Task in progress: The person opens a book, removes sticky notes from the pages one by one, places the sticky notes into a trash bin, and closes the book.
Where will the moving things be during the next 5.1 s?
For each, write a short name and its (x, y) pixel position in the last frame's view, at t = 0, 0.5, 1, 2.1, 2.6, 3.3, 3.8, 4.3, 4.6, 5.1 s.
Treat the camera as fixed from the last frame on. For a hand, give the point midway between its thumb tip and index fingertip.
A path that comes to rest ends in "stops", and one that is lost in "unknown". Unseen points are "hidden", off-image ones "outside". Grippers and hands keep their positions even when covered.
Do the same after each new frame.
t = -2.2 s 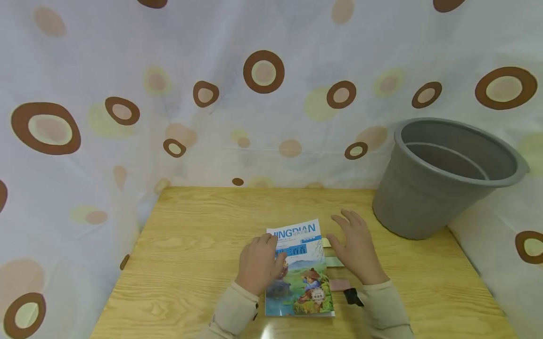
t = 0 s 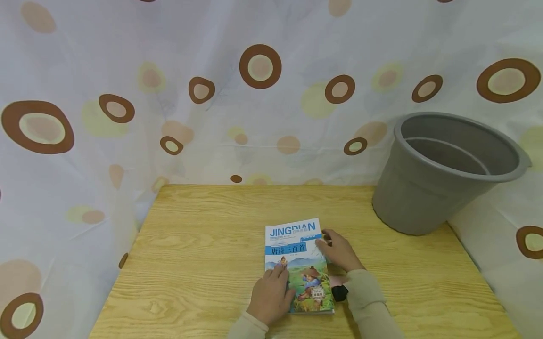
blue and white paperback book: (298, 266) (298, 266) (297, 268) (296, 265) (294, 266) (286, 267) (283, 268) stops
left hand: (296, 274) (297, 278) (298, 283) (298, 280) (293, 275) (269, 218) (282, 230) (283, 236) (280, 242) (279, 250)
right hand: (324, 233) (323, 236) (321, 236) (314, 233) (301, 238) (275, 250) (262, 274) (258, 284) (254, 288) (253, 293)

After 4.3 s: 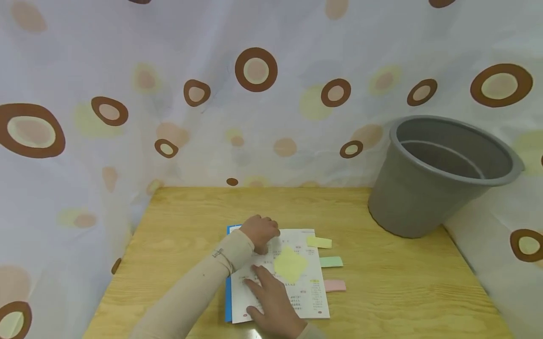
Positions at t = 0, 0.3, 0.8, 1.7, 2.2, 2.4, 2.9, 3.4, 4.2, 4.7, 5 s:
left hand: (279, 239) (276, 246) (275, 254) stops
right hand: (253, 289) (249, 292) (248, 298) (246, 302) (255, 292) (262, 283) (285, 261) (313, 236) (331, 232) (327, 235) (324, 237)

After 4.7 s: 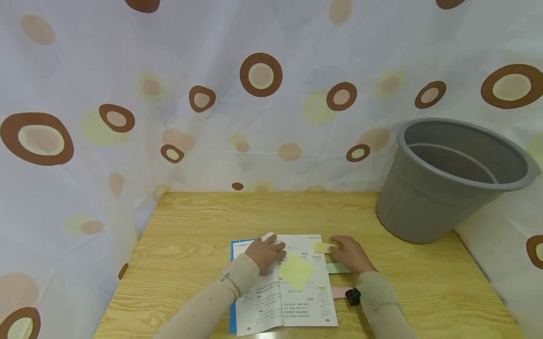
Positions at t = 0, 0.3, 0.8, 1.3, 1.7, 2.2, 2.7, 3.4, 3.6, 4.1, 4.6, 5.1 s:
narrow yellow sticky tab: (324, 248) (324, 247) (324, 247) (325, 247) (325, 248) (325, 246) (329, 243) (344, 225) (350, 220) (354, 212) (404, 171) (470, 153)
right hand: (333, 240) (330, 242) (330, 243) (331, 245) (331, 245) (333, 243) (336, 239) (340, 223) (346, 219) (359, 209) (413, 170) (487, 152)

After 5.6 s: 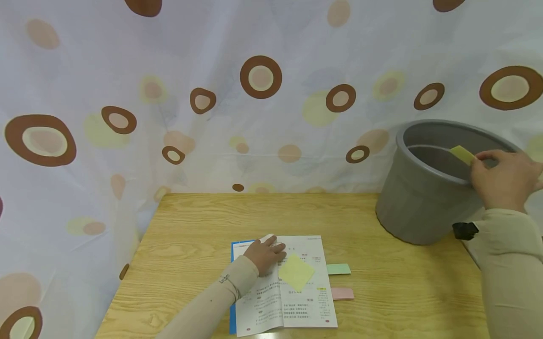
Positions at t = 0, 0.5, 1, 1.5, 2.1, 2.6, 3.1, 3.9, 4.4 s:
right hand: (482, 157) (473, 159) (453, 155) (400, 176) (355, 206) (317, 241) (303, 263) (304, 270) (304, 272)

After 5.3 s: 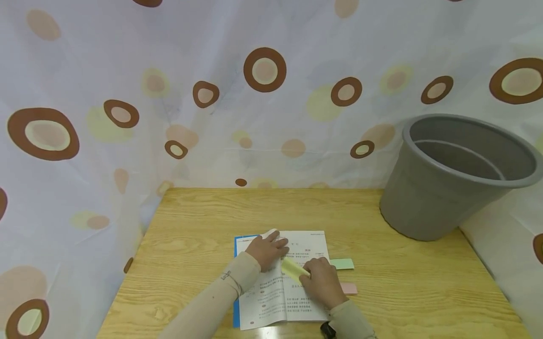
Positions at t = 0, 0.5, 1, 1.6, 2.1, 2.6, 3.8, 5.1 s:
square yellow sticky note: (295, 270) (301, 264) (316, 252) (326, 241) (366, 204) (414, 165) (471, 154) hidden
right hand: (307, 271) (313, 264) (328, 254) (336, 244) (374, 211) (422, 175) (484, 162) (467, 153)

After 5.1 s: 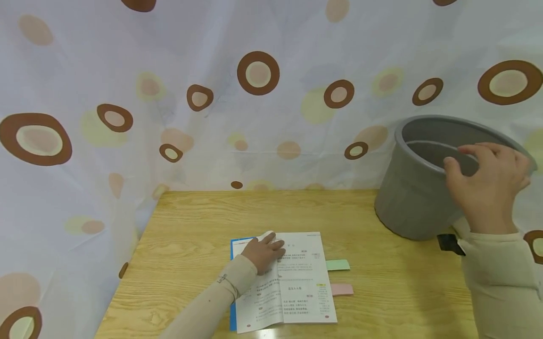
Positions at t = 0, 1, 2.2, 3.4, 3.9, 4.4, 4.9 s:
left hand: (285, 255) (284, 253) (284, 254) (284, 253) (283, 252) (267, 244) (249, 224)
right hand: (456, 154) (361, 215) (327, 265) (328, 252) (302, 265) (275, 283) (270, 290)

